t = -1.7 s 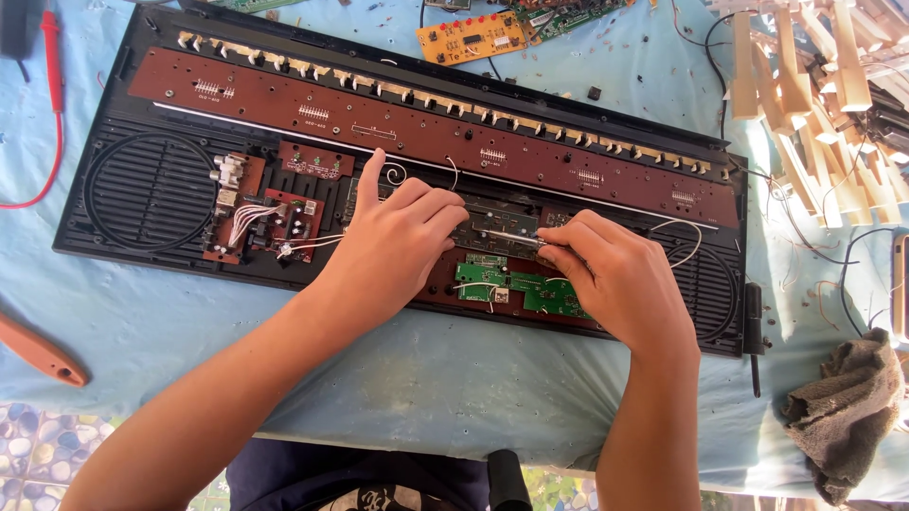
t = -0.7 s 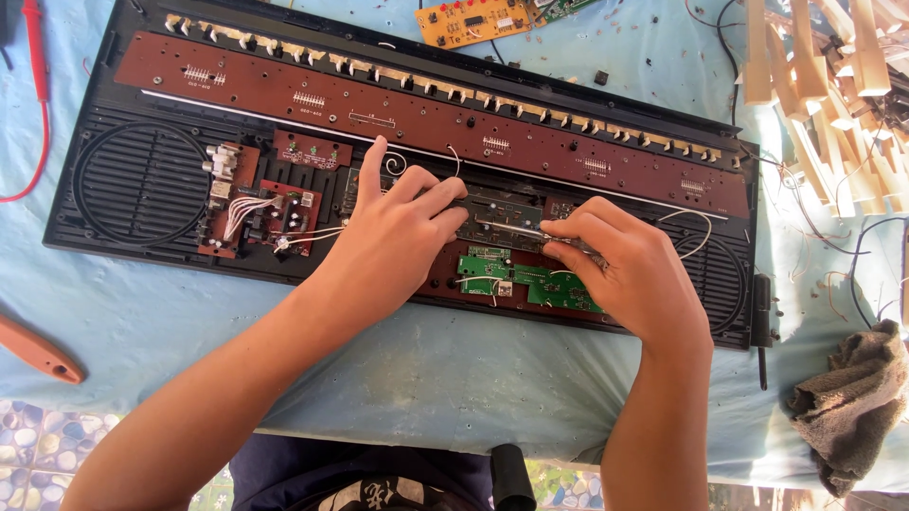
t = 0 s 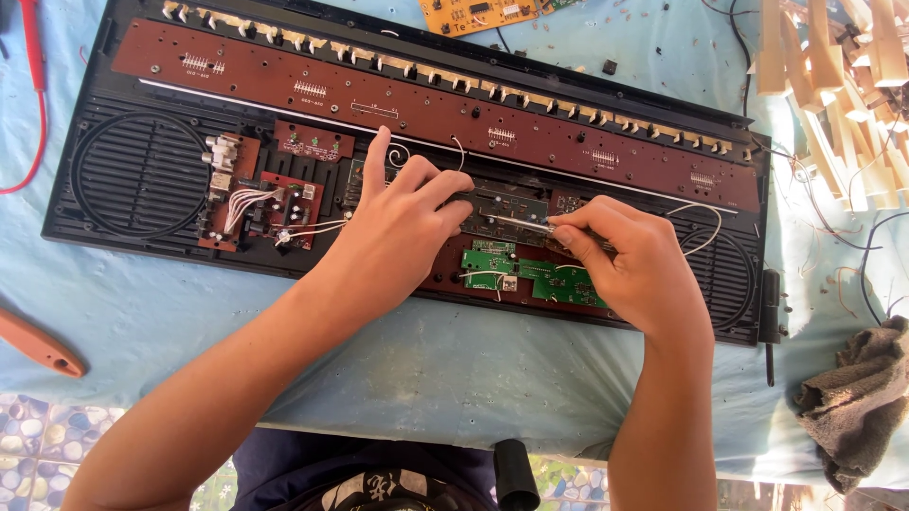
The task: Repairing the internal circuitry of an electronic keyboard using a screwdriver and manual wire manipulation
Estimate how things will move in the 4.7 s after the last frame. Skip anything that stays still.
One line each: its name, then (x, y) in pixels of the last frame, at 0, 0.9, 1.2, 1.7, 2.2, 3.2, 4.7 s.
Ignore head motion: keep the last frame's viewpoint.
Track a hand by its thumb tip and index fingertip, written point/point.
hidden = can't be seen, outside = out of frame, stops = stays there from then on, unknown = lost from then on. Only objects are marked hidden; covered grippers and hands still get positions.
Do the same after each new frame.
small screwdriver with clear handle: (550, 229) (549, 227) (550, 226) (550, 225) (548, 223) (618, 167) (498, 203)
right hand: (560, 232)/(556, 234) (560, 224)/(562, 238) (562, 219)/(566, 243) (562, 219)/(562, 244) (559, 219)/(555, 226) (613, 181)/(600, 177) (497, 206)/(485, 204)

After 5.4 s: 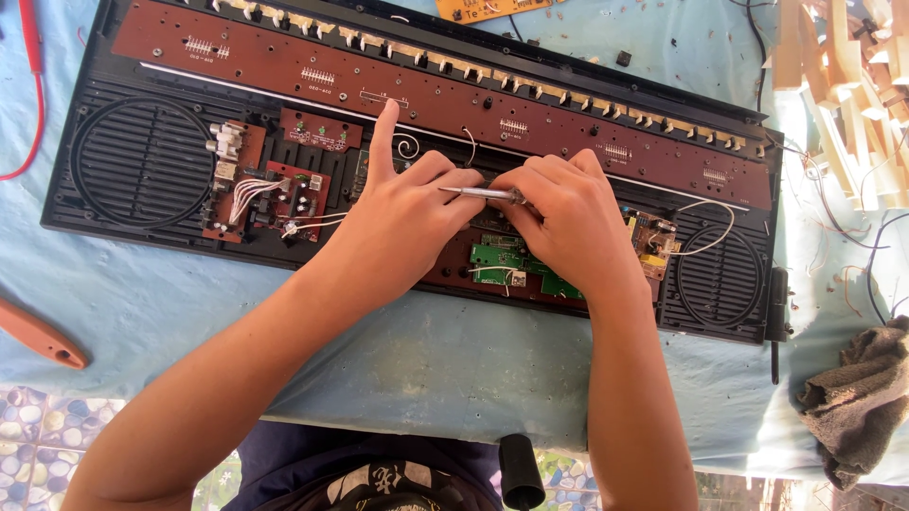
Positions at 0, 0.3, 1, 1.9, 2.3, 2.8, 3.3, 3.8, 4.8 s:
small screwdriver with clear handle: (510, 196) (514, 191) (500, 186) (500, 192) (498, 190) (494, 187) stops
left hand: (439, 200)/(475, 201) (437, 198)/(463, 207) (430, 201)/(452, 214) (439, 199)/(458, 209) (436, 201)/(458, 214) (434, 205)/(454, 214) (441, 209)/(453, 216) (437, 203)/(459, 207) (437, 198)/(468, 188)
right hand: (508, 196)/(500, 192) (500, 191)/(496, 203) (496, 193)/(508, 214) (495, 197)/(502, 205) (497, 196)/(502, 207) (498, 197)/(510, 222) stops

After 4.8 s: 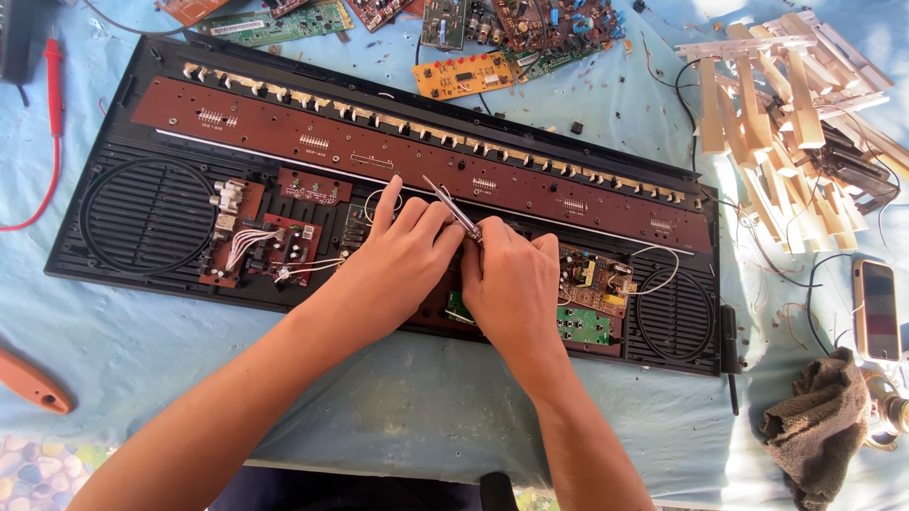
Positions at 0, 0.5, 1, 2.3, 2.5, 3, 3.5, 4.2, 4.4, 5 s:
left hand: (420, 246)/(447, 238) (413, 248)/(446, 237) (413, 237)/(426, 238) (410, 250)/(433, 238) (418, 247)/(435, 236) (412, 251)/(434, 234) (407, 251)/(435, 238) (409, 249)/(434, 238) (431, 260)/(435, 231) (430, 260)/(435, 230)

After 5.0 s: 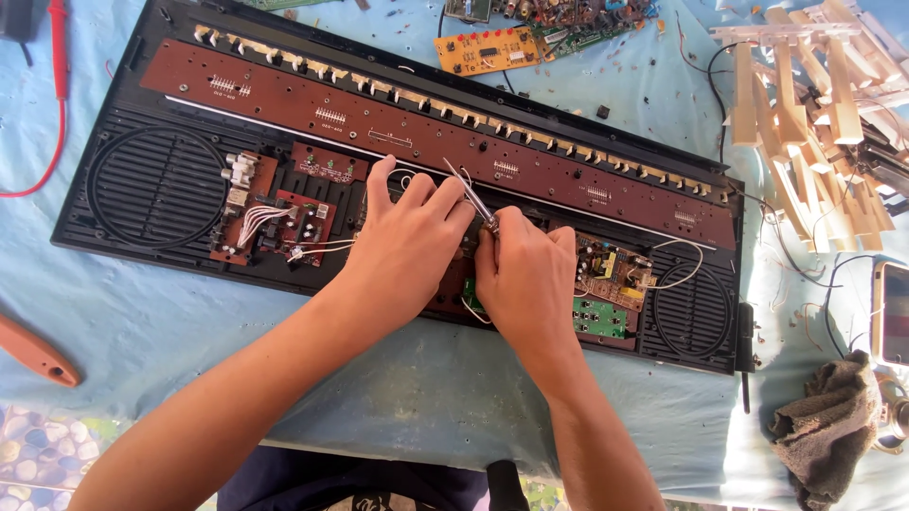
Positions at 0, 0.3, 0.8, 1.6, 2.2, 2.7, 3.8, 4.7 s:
small screwdriver with clear handle: (490, 221) (491, 222) (493, 219) (492, 222) (505, 214) (558, 211) (602, 255) (575, 269)
left hand: (446, 247)/(453, 217) (444, 248)/(454, 218) (442, 235)/(453, 218) (444, 220)/(458, 216) (447, 224)/(455, 220) (448, 241)/(456, 218) (491, 232)/(485, 236) (496, 283)/(489, 278)
right hand: (486, 233)/(495, 238) (487, 232)/(495, 236) (487, 232)/(499, 241) (487, 234)/(499, 239) (492, 230)/(508, 236) (532, 215)/(538, 224) (553, 263)/(550, 265) (520, 287)/(521, 283)

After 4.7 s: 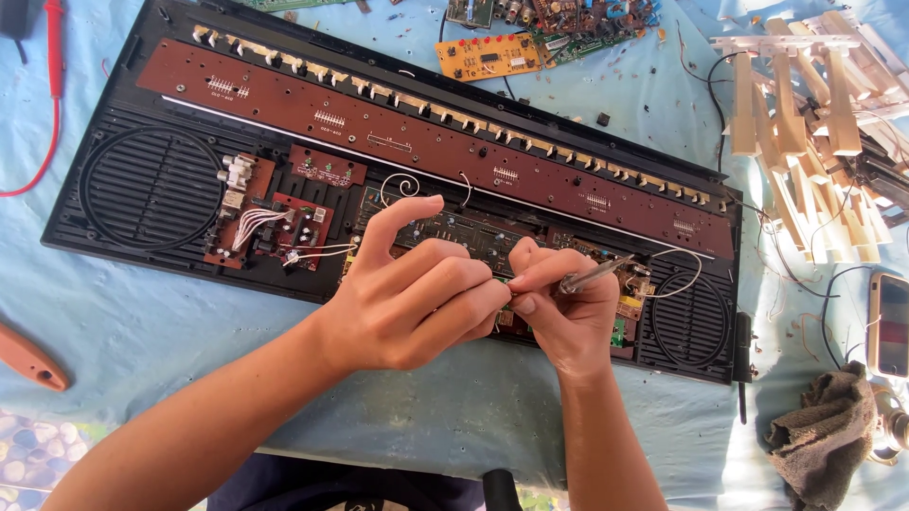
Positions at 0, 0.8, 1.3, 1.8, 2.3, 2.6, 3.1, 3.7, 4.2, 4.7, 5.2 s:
small screwdriver with clear handle: (575, 281) (574, 280) (586, 279) (579, 272) (516, 265) (508, 268) (503, 275) (507, 276) (511, 275) (508, 278) (501, 283)
tiny piece of wire: (508, 285) (510, 279) (515, 276) hidden hidden hidden (448, 216) (453, 221) (451, 221) stops
left hand: (495, 296)/(487, 289) (489, 268)/(489, 277) (497, 275)/(500, 262) (498, 259)/(490, 263) (464, 232)/(459, 243) (446, 219)/(446, 231) (433, 207)/(438, 219) (439, 219)/(440, 230) (434, 216)/(435, 227) stops
right hand: (519, 298)/(519, 293) (516, 287)/(524, 285) (529, 276)/(533, 278) (537, 267)/(545, 257) (508, 274)/(525, 257) (496, 275)/(511, 260) (486, 271)/(502, 263) (491, 277)/(505, 266) (498, 276)/(512, 265) (492, 277)/(505, 267) (482, 279)/(494, 266)

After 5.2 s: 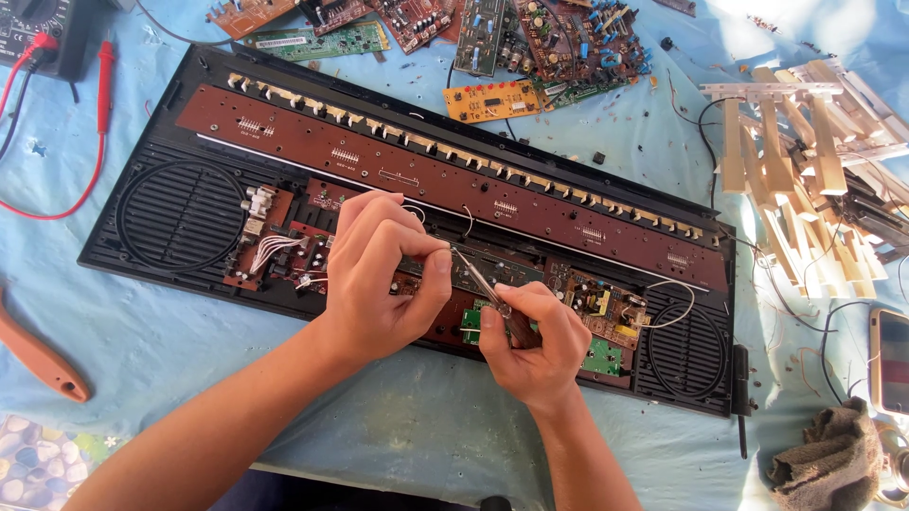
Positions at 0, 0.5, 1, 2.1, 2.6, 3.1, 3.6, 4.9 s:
small screwdriver with clear handle: (501, 307) (566, 303) (547, 317) (552, 310) (555, 305) (553, 315) (555, 308) (549, 300)
tiny piece of wire: (452, 247) (479, 278) (503, 306) (505, 303) (503, 310) (501, 318) (505, 312) hidden
left hand: (442, 247)/(440, 252) (484, 287)/(480, 290) (493, 302)/(490, 303) (491, 294)/(490, 296) (496, 298)/(496, 300) (496, 312)/(483, 316) (493, 305)/(486, 311) (497, 294)/(498, 297)
right hand: (484, 303)/(495, 291) (535, 300)/(533, 281) (512, 306)/(505, 301) (523, 299)/(514, 301) (514, 304)/(513, 302) (505, 318)/(509, 308) (520, 303)/(511, 299) (511, 299)/(508, 310)

